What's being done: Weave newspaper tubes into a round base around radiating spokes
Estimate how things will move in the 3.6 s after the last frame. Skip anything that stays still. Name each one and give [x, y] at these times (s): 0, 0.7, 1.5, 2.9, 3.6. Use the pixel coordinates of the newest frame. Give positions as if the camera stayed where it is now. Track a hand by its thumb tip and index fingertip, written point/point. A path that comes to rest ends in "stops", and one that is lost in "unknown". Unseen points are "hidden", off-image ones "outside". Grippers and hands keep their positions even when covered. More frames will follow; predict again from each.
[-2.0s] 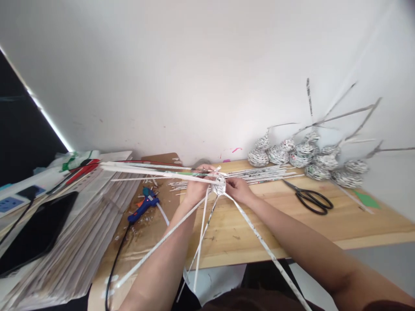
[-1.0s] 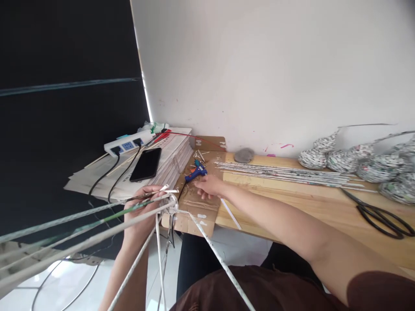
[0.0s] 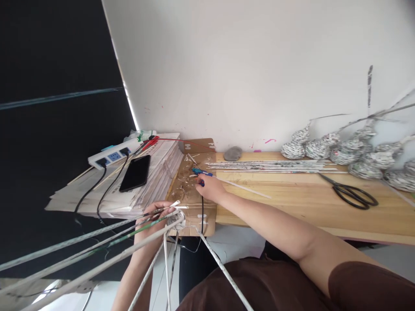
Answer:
woven newspaper base with spokes: [178, 220] [186, 210] [193, 192] stops
blue hot glue gun: [203, 174] [206, 177] [243, 177] [234, 187] [234, 185]
left hand: [174, 208]/[170, 208] [181, 199]/[178, 197] [191, 180]/[189, 179] [193, 183]/[193, 181] [193, 182]/[193, 181]
right hand: [198, 185]/[198, 184] [205, 185]/[208, 187] [239, 189]/[232, 188] [234, 199]/[230, 197] [235, 196]/[237, 204]

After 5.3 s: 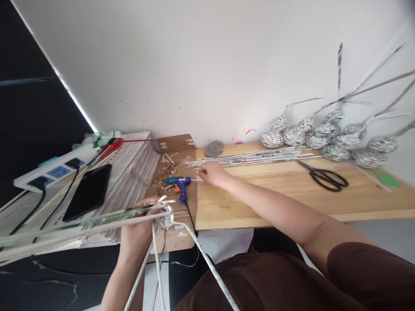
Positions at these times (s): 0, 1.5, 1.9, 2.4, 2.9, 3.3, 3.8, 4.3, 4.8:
woven newspaper base with spokes: [165, 217] [174, 206] [172, 202] [174, 203] [175, 203] [175, 203] [175, 205] [178, 205] [182, 206]
speckled newspaper tube: hidden [249, 153] [229, 162] [232, 165] [233, 166] [233, 164] [234, 167] [238, 170] [243, 169]
left hand: [162, 204]/[159, 201] [171, 196]/[170, 193] [168, 190]/[166, 188] [167, 189]/[166, 188] [170, 190]/[169, 189] [170, 190]/[169, 190] [169, 191]/[169, 191] [174, 192]/[172, 190] [179, 193]/[179, 190]
right hand: [197, 174]/[201, 178] [216, 154]/[214, 154] [212, 166]/[204, 167] [221, 167]/[209, 169] [220, 170]/[210, 172] [223, 169]/[211, 171] [222, 171]/[211, 173] [218, 175]/[213, 178] [215, 182]/[211, 187]

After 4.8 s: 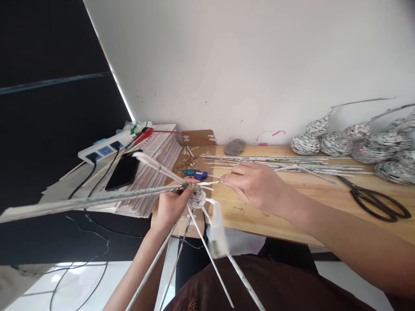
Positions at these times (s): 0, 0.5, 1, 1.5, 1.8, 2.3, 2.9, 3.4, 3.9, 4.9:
woven newspaper base with spokes: [197, 198] [201, 200] [202, 201] [202, 201] [203, 201] [208, 204] [206, 205] [205, 206] [191, 199] [182, 202]
speckled newspaper tube: [266, 173] [271, 175] [272, 176] [272, 178] [275, 178] [276, 180] [274, 179] [262, 178] [265, 177] [264, 184]
left hand: [196, 185]/[196, 182] [199, 187]/[199, 184] [201, 188]/[201, 185] [202, 189]/[203, 187] [202, 188]/[203, 187] [206, 193]/[206, 190] [207, 194]/[205, 196] [207, 194]/[205, 193] [191, 187]/[189, 187] [186, 193]/[182, 193]
right hand: [232, 182]/[227, 185] [226, 182]/[229, 189] [224, 185]/[227, 192] [226, 188]/[227, 196] [223, 187]/[224, 194] [217, 193]/[216, 197] [218, 193]/[215, 198] [220, 193]/[214, 199] [235, 184]/[232, 184] [260, 181]/[261, 187]

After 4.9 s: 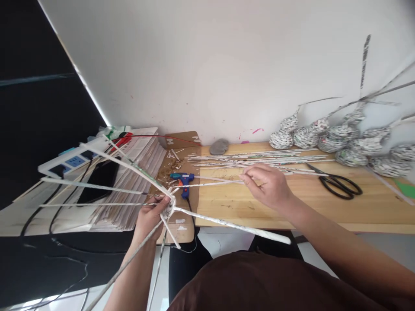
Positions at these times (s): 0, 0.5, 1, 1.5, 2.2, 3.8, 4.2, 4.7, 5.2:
woven newspaper base with spokes: [168, 207] [164, 212] [168, 214] [171, 217] [171, 218] [162, 209] [176, 219] [172, 224] [164, 221]
blue hot glue gun: [184, 179] [184, 179] [184, 179] [184, 179] [184, 179] [184, 179] [184, 179] [183, 178] [201, 183]
speckled newspaper tube: [246, 180] [228, 174] [257, 207] [277, 207] [277, 203] [246, 169] [259, 184] [257, 202] [250, 219]
left hand: [171, 197]/[168, 198] [168, 204]/[165, 201] [172, 210]/[169, 204] [176, 213]/[173, 206] [175, 210]/[172, 208] [165, 204]/[162, 203] [177, 209]/[176, 207] [171, 212]/[170, 209] [159, 209]/[157, 206]
right hand: [242, 177]/[244, 182] [262, 165]/[263, 156] [256, 161]/[256, 162] [244, 158]/[245, 159] [263, 156]/[262, 158] unknown

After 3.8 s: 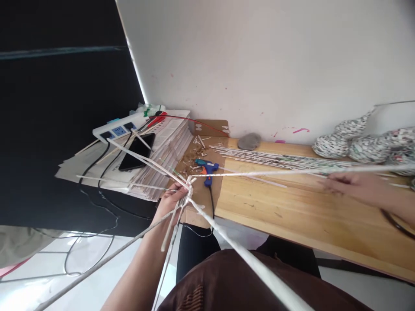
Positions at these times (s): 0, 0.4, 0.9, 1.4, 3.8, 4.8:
woven newspaper base with spokes: [187, 192] [198, 204] [194, 208] [188, 203] hidden [209, 206]
blue hot glue gun: [208, 167] [208, 167] [208, 166] [230, 175] [268, 211] [259, 213]
speckled newspaper tube: [285, 172] [299, 192] [294, 212] [282, 227] hidden [312, 126]
left hand: [191, 187]/[187, 186] [201, 195]/[198, 192] [195, 197]/[193, 194] [186, 191]/[183, 187] unknown

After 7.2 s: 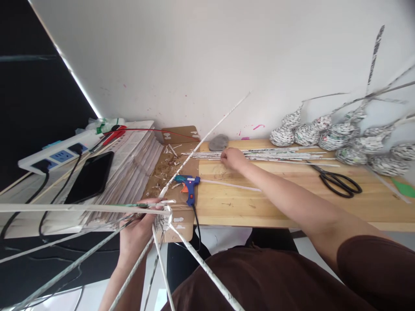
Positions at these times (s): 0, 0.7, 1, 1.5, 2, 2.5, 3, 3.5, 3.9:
woven newspaper base with spokes: [165, 217] [169, 214] [170, 213] [168, 217] [171, 214] [174, 211] [177, 214] [178, 216] [183, 216]
speckled newspaper tube: [205, 138] [206, 138] [207, 135] [205, 139] [205, 133] [205, 127] [210, 123] [211, 127] [212, 127]
plain white paper tube: [272, 159] [257, 164] [263, 177] [287, 165] [272, 167] stops
newspaper tube with blue and red marks: hidden hidden hidden hidden [271, 155] [263, 165] [279, 176] [281, 182] [282, 187]
right hand: [221, 159]/[221, 160] [217, 164]/[214, 164] [229, 186]/[220, 186] [231, 165]/[229, 167] [221, 158]/[221, 158] [222, 180]/[214, 182] [221, 191]/[216, 195] [214, 197]/[213, 200] [210, 201]/[212, 204]

